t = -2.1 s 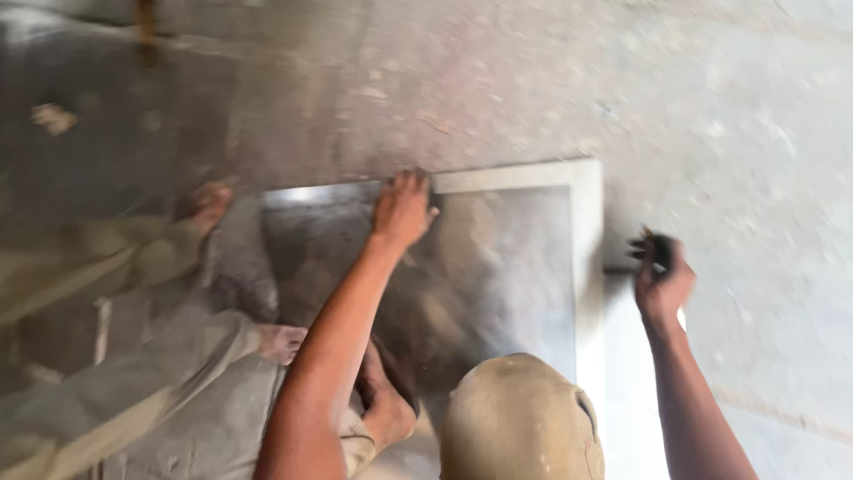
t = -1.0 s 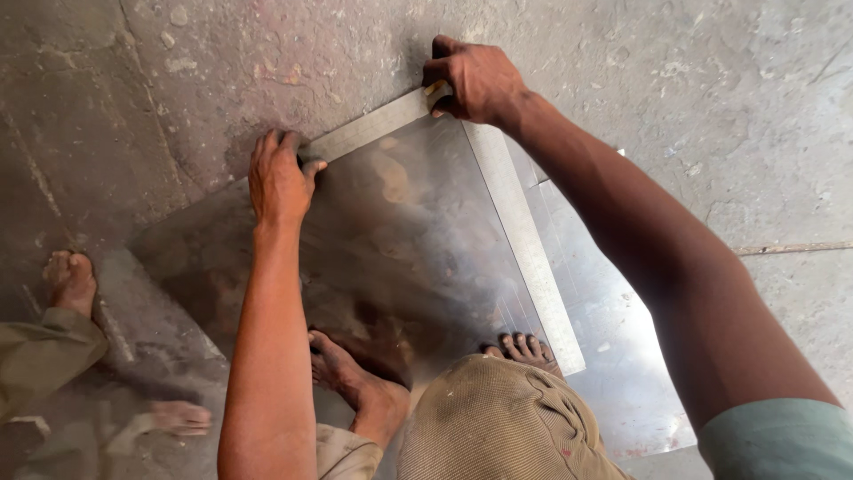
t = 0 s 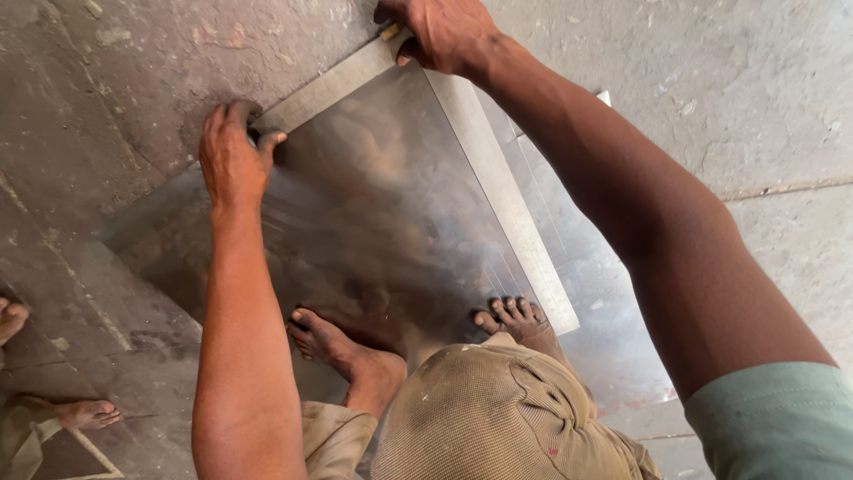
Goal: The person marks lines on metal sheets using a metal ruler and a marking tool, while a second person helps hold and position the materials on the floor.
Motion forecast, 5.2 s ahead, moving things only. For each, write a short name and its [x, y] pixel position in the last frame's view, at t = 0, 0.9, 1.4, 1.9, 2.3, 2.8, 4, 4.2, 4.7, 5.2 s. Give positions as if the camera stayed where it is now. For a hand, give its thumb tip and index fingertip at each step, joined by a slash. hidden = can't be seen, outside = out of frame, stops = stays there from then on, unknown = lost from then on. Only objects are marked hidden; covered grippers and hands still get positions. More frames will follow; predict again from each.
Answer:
L-shaped steel square ruler: [486, 160] [487, 164] [483, 160] [485, 157] [487, 155] [486, 152] [503, 101] [529, 1] [352, 131] [343, 134]
small yellow marking scriber: [391, 32] [388, 33] [391, 34] [433, 29] [478, 23] hidden [582, 226] [568, 209] [520, 149] [437, 147]
left hand: [282, 138]/[252, 114] [283, 138]/[252, 110] [283, 137]/[252, 111] [300, 140]/[256, 101] [508, 195]/[466, 108] [505, 190]/[467, 105] [554, 226]/[517, 225] [554, 182]/[499, 166] [291, 202]/[233, 173] [280, 199]/[244, 175]
right hand: [397, 59]/[385, 20] [396, 63]/[385, 24] [400, 59]/[405, 30] unknown

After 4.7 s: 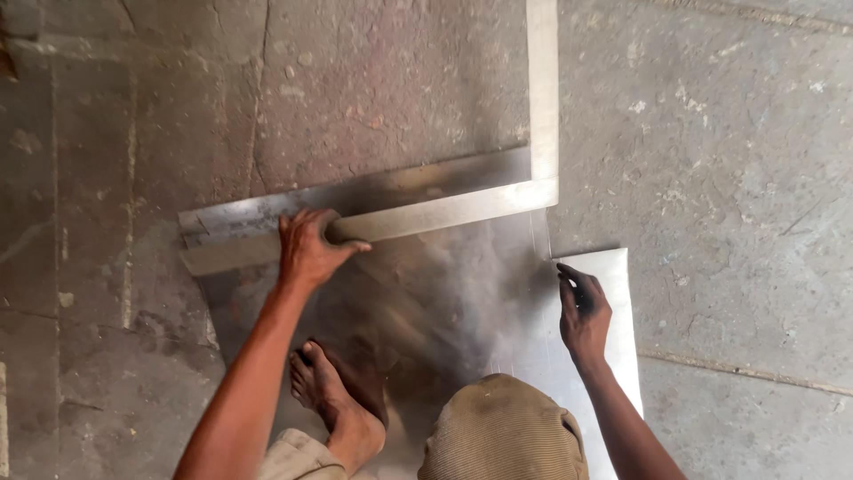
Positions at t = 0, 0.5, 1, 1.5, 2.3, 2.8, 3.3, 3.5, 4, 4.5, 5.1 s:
L-shaped steel square ruler: [433, 215] [419, 215] [421, 217] [409, 218] [406, 220] [410, 219] [404, 219] [401, 219] [408, 217] [428, 259] [428, 305]
small yellow marking scriber: [560, 271] [500, 247] [489, 256] [430, 232] [413, 234] [409, 236] [405, 237] [402, 238] hidden hidden hidden
left hand: [370, 249]/[334, 213] [354, 245]/[333, 218] [358, 243]/[336, 215] [357, 244]/[336, 214] [360, 243]/[337, 218] [360, 239]/[335, 213] [360, 245]/[338, 215] [361, 243]/[338, 215] [361, 240]/[338, 214] [365, 292]/[340, 269] [373, 326]/[352, 294]
right hand: [563, 282]/[562, 265] [501, 256]/[499, 238] [491, 261]/[488, 245] [437, 241]/[433, 232] [419, 234]/[420, 232] [428, 254]/[423, 256] [405, 240]/[405, 235] [404, 240]/[401, 234] [412, 256]/[409, 258] [507, 326]/[506, 319] [545, 373]/[541, 367]

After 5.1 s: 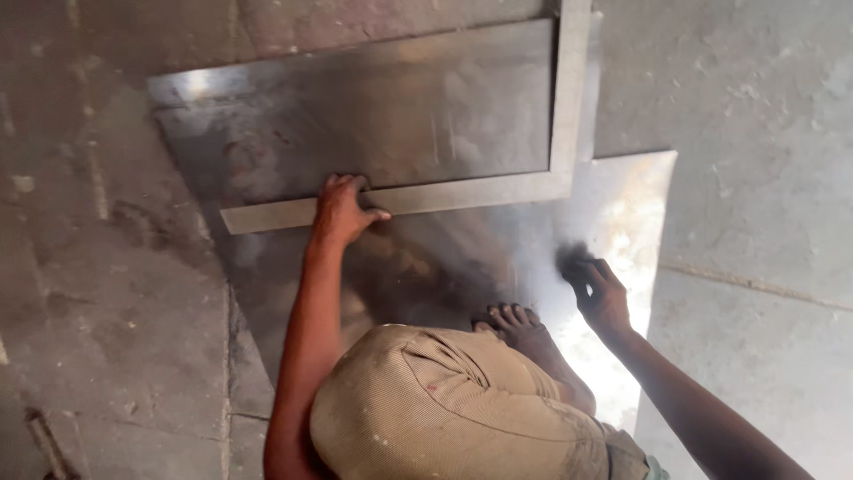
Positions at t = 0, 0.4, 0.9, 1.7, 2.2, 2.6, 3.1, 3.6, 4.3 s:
small yellow marking scriber: hidden [551, 264] [459, 219] [458, 219] [457, 218] [458, 216] [455, 239] [441, 213] hidden
right hand: [569, 270]/[566, 264] [549, 267]/[550, 260] [462, 226]/[460, 218] [465, 226]/[462, 228] [457, 219]/[456, 215] [461, 218]/[459, 212] [462, 240]/[456, 239] [444, 221]/[441, 216] [448, 257]/[444, 255]

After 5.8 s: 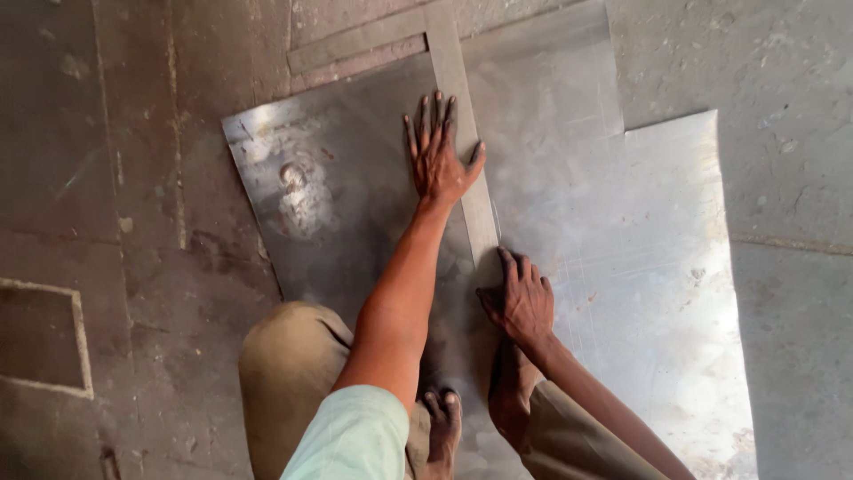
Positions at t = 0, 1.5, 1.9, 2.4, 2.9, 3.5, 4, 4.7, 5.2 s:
L-shaped steel square ruler: [460, 120] [458, 113] [456, 103] [463, 139] [449, 129] stops
small yellow marking scriber: hidden [516, 101] [463, 44] hidden hidden hidden hidden hidden [495, 187]
left hand: [479, 147]/[448, 98] [477, 135]/[450, 89] [466, 130]/[449, 86] [480, 136]/[448, 94] [464, 139]/[434, 93] [466, 143]/[438, 94] [462, 137]/[437, 94] stops
right hand: [479, 292]/[504, 246] [524, 117]/[516, 90] [475, 62]/[468, 49] [532, 291]/[525, 274] [471, 300]/[496, 268] [470, 301]/[494, 269] [508, 261]/[505, 242] [475, 260]/[487, 236] [512, 202]/[498, 183]

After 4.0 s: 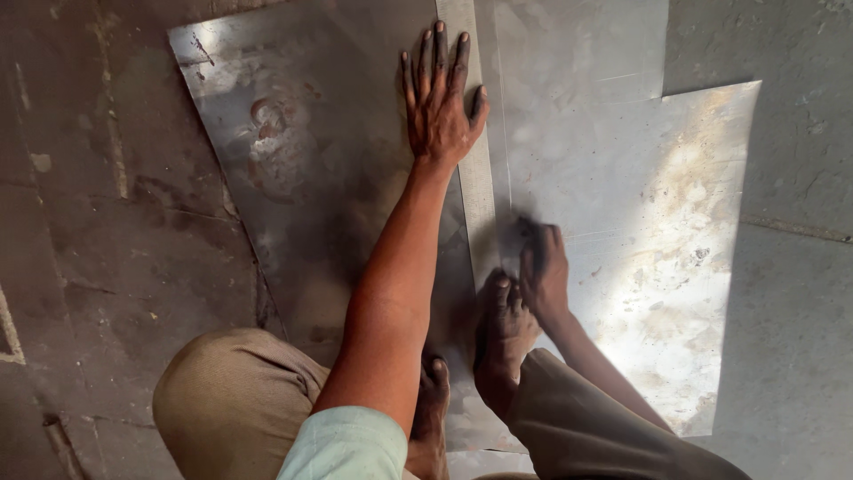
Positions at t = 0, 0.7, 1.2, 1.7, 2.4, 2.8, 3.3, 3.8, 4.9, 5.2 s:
L-shaped steel square ruler: [467, 77] [465, 75] [464, 74] [462, 62] [459, 47] [466, 3] [468, 41] [454, 31] [574, 133] [604, 156]
small yellow marking scriber: hidden hidden [520, 157] [538, 113] [569, 38] outside outside outside outside outside
left hand: [481, 91]/[461, 34] [483, 92]/[462, 32] [482, 90]/[463, 31] [472, 80]/[461, 28] [483, 72]/[459, 19] [483, 56]/[466, 8] [475, 78]/[458, 36] [478, 78]/[448, 31] [587, 145]/[555, 170] [646, 151]/[588, 195]
right hand: [523, 240]/[522, 219] [487, 238]/[503, 211] [537, 176]/[524, 153] outside [588, 52]/[579, 37] outside outside outside outside outside

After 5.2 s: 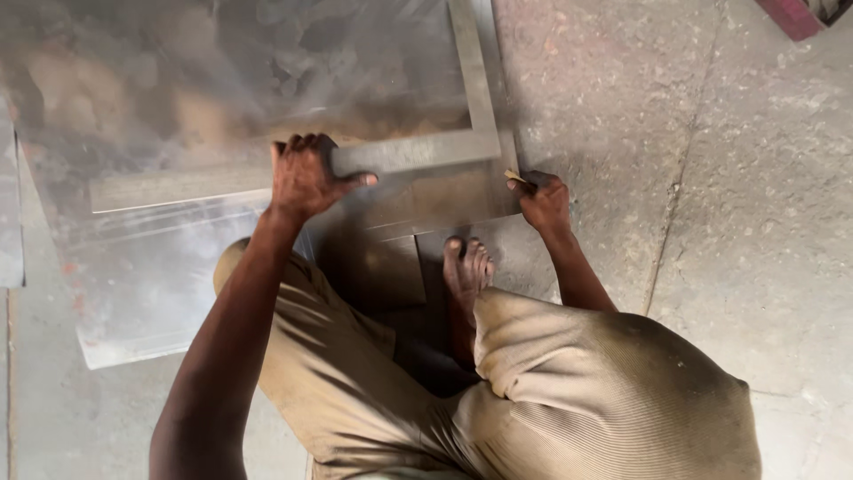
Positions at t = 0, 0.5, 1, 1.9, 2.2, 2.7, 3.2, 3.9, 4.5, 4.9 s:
L-shaped steel square ruler: [367, 160] [379, 131] [388, 128] [401, 130] [406, 129] [407, 129] [406, 128] [400, 126] stops
small yellow marking scriber: [516, 177] [554, 142] [547, 140] [534, 136] [527, 147] [497, 141] [493, 142] [495, 137] [488, 138] [485, 139]
left hand: [372, 190]/[333, 155] [380, 148]/[363, 117] [388, 145]/[373, 113] [395, 146]/[380, 124] [397, 146]/[383, 121] [397, 147]/[383, 125] [398, 145]/[386, 121] [400, 141]/[387, 115] stops
right hand: [509, 189]/[518, 187] [557, 148]/[557, 137] [541, 156]/[537, 147] [537, 137]/[537, 129] [526, 148]/[528, 142] [497, 145]/[500, 137] [502, 144]/[499, 141] [498, 142]/[497, 134] [499, 163]/[495, 159] [488, 145]/[486, 136]

